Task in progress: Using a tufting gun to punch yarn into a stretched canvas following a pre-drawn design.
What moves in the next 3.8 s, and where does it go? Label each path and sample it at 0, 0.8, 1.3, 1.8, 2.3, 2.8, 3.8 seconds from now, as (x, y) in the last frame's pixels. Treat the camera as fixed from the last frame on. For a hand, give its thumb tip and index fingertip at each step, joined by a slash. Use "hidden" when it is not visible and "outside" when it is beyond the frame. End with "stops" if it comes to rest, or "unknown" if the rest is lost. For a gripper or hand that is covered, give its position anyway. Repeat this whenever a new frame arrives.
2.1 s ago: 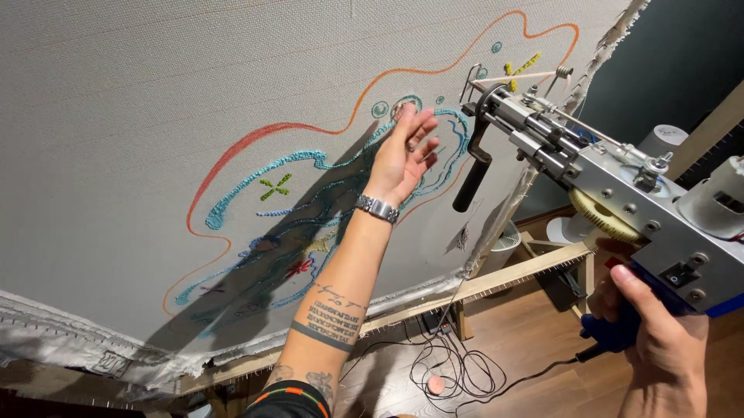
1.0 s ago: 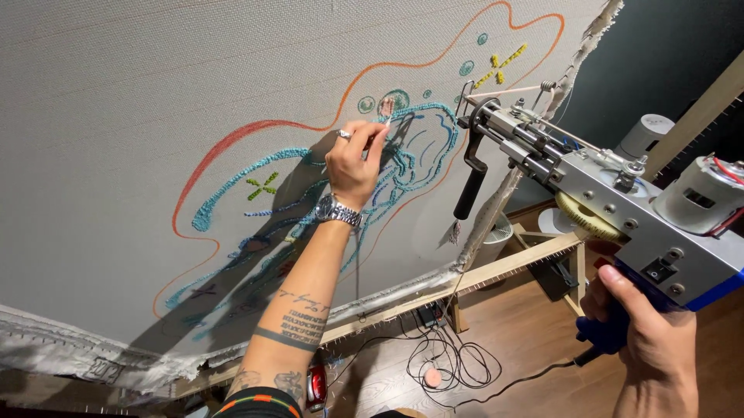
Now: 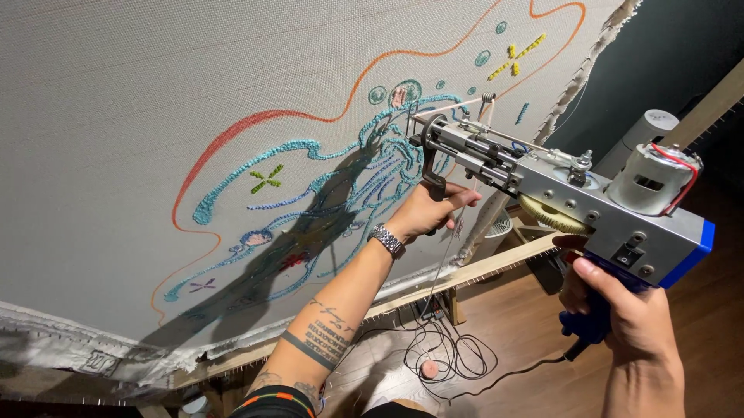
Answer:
silver and blue tufting gun: (561, 200) (559, 188) (559, 187) (521, 168) (495, 180) (499, 175) (533, 174)
left hand: (474, 191)/(479, 198) (475, 183)/(475, 186) (475, 183)/(475, 186) (462, 161)/(455, 167) (437, 157)/(431, 158) (446, 148)/(443, 147) (457, 159)/(455, 171)
right hand: (579, 262)/(580, 263) (569, 249)/(573, 255) (571, 250)/(571, 254) (531, 228)/(541, 229) (494, 231)/(501, 243) (500, 232)/(504, 232) (542, 240)/(550, 239)

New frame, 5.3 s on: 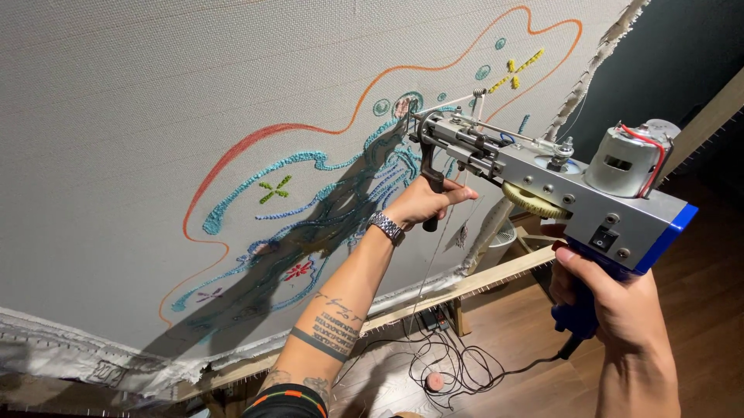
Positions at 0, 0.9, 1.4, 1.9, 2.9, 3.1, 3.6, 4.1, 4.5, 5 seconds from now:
silver and blue tufting gun: (549, 187) (484, 178) (498, 177) (537, 185) (590, 197) (577, 197) (554, 204) (557, 202) (553, 199) (533, 188)
left hand: (471, 193)/(475, 196) (436, 164)/(436, 160) (449, 159)/(445, 162) (465, 171)/(469, 179) (403, 127)/(411, 127) (435, 172)/(437, 173) (465, 194)/(473, 189) (474, 199)/(475, 203) (474, 200)/(475, 203) (466, 185)/(465, 188)
right hand: (559, 250)/(566, 259) (493, 235)/(498, 242) (504, 234)/(506, 241) (547, 250)/(552, 250) (598, 265)/(601, 257) (587, 267)/(598, 262) (570, 270)/(569, 265) (571, 267)/(575, 273) (567, 265)/(563, 258) (546, 252)/(551, 257)

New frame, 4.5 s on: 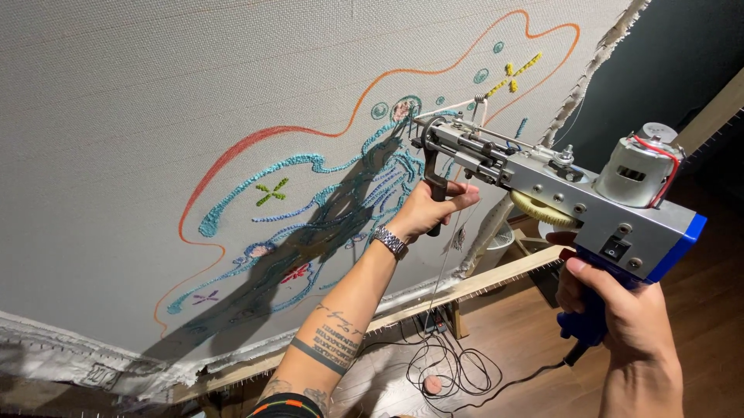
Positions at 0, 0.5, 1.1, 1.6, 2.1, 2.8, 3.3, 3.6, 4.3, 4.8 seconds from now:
silver and blue tufting gun: (556, 195) (536, 184) (486, 183) (496, 182) (499, 184) (589, 202) (596, 199) (607, 196) (565, 200) (534, 184)
left hand: (476, 196)/(477, 199) (468, 181)/(467, 184) (441, 162)/(435, 162) (435, 162)/(421, 155) (441, 163)/(440, 167) (485, 180)/(495, 185) (489, 177)/(488, 184) (494, 178)/(490, 184) (477, 189)/(485, 193) (467, 170)/(465, 179)
right hand: (570, 261)/(566, 254) (549, 248)/(554, 253) (490, 242)/(494, 258) (502, 239)/(505, 245) (506, 244)/(503, 239) (597, 272)/(615, 269) (604, 269)/(586, 247) (614, 267)/(603, 254) (582, 267)/(576, 259) (547, 247)/(548, 247)

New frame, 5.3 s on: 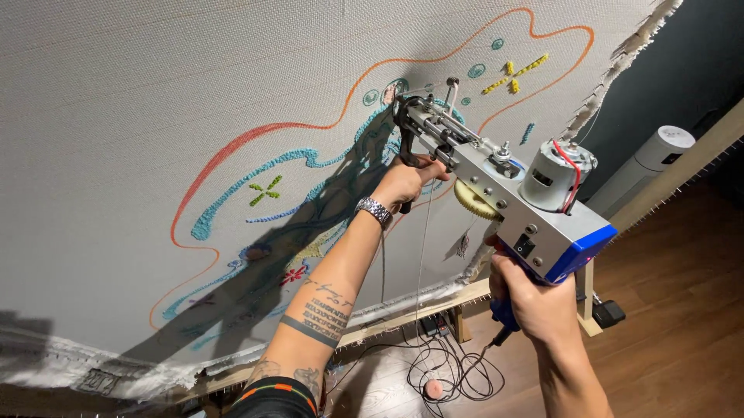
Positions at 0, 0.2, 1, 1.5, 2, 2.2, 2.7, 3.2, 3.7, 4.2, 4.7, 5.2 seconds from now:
silver and blue tufting gun: (493, 190) (495, 190) (532, 195) (586, 211) (606, 214) (624, 218) (641, 218) (636, 223) (613, 223) (572, 214) (565, 208) (520, 189)
left hand: (437, 169)/(439, 174) (435, 171)/(434, 176) (463, 178)/(464, 180) (488, 187)/(498, 193) (492, 180)/(501, 182) (451, 155)/(470, 149) (433, 139)/(442, 140) (444, 156)/(447, 160) (446, 201)/(457, 183) (484, 191)/(489, 195) (486, 191)/(484, 198) (466, 174)/(453, 179)
right hand: (493, 256)/(494, 268) (489, 259)/(493, 265) (538, 262)/(537, 255) (593, 287)/(598, 276) (612, 294)/(595, 271) (626, 297)/(603, 277) (641, 299)/(620, 297) (636, 301)/(632, 280) (616, 297)/(622, 293) (585, 284)/(592, 290) (578, 280)/(578, 273) (526, 260)/(525, 253)

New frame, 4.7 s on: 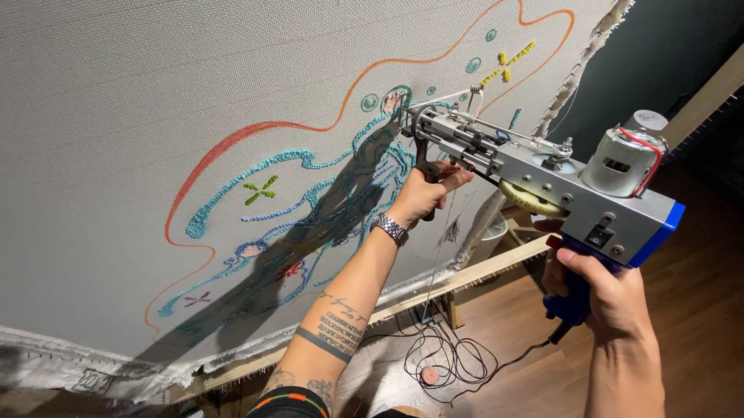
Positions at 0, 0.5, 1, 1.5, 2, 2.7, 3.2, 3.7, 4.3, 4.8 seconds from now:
silver and blue tufting gun: (544, 186) (501, 170) (476, 171) (487, 172) (511, 169) (585, 196) (607, 191) (600, 189) (606, 194) (597, 201)
left hand: (468, 174)/(467, 181) (448, 159)/(435, 165) (427, 156)/(425, 157) (434, 155)/(432, 151) (444, 158)/(452, 154) (488, 177)/(491, 181) (398, 128)/(417, 128) (414, 143)/(417, 150) (403, 141)/(401, 139) (405, 120)/(402, 122)
right hand: (560, 253)/(559, 246) (512, 236)/(510, 231) (490, 239)/(489, 249) (498, 234)/(498, 236) (521, 238)/(526, 242) (591, 275)/(599, 266) (613, 273)/(604, 284) (608, 269)/(615, 268) (614, 274)/(608, 267) (608, 278)/(604, 268)

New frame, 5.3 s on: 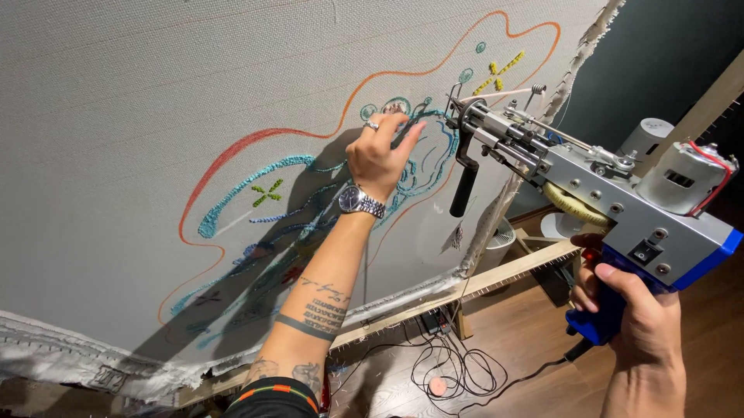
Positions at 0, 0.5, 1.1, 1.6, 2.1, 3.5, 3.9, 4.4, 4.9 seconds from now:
silver and blue tufting gun: (589, 194) (587, 197) (571, 201) (566, 203) (577, 202) (580, 181) (573, 176) (496, 181) (504, 182)
left hand: (423, 128)/(405, 123) (422, 123)/(418, 124) (471, 194)/(475, 183) (479, 196)/(484, 197) (472, 204)/(486, 197) (486, 182)/(486, 183) (482, 179)/(482, 181) (450, 159)/(445, 161) (451, 161)/(444, 157)
right hand: (599, 266)/(607, 250) (596, 268)/(608, 255) (590, 272)/(587, 258) (585, 270)/(563, 251) (597, 269)/(590, 259) (598, 251)/(604, 245) (590, 243)/(592, 231) (513, 252)/(528, 230) (505, 245)/(509, 256)

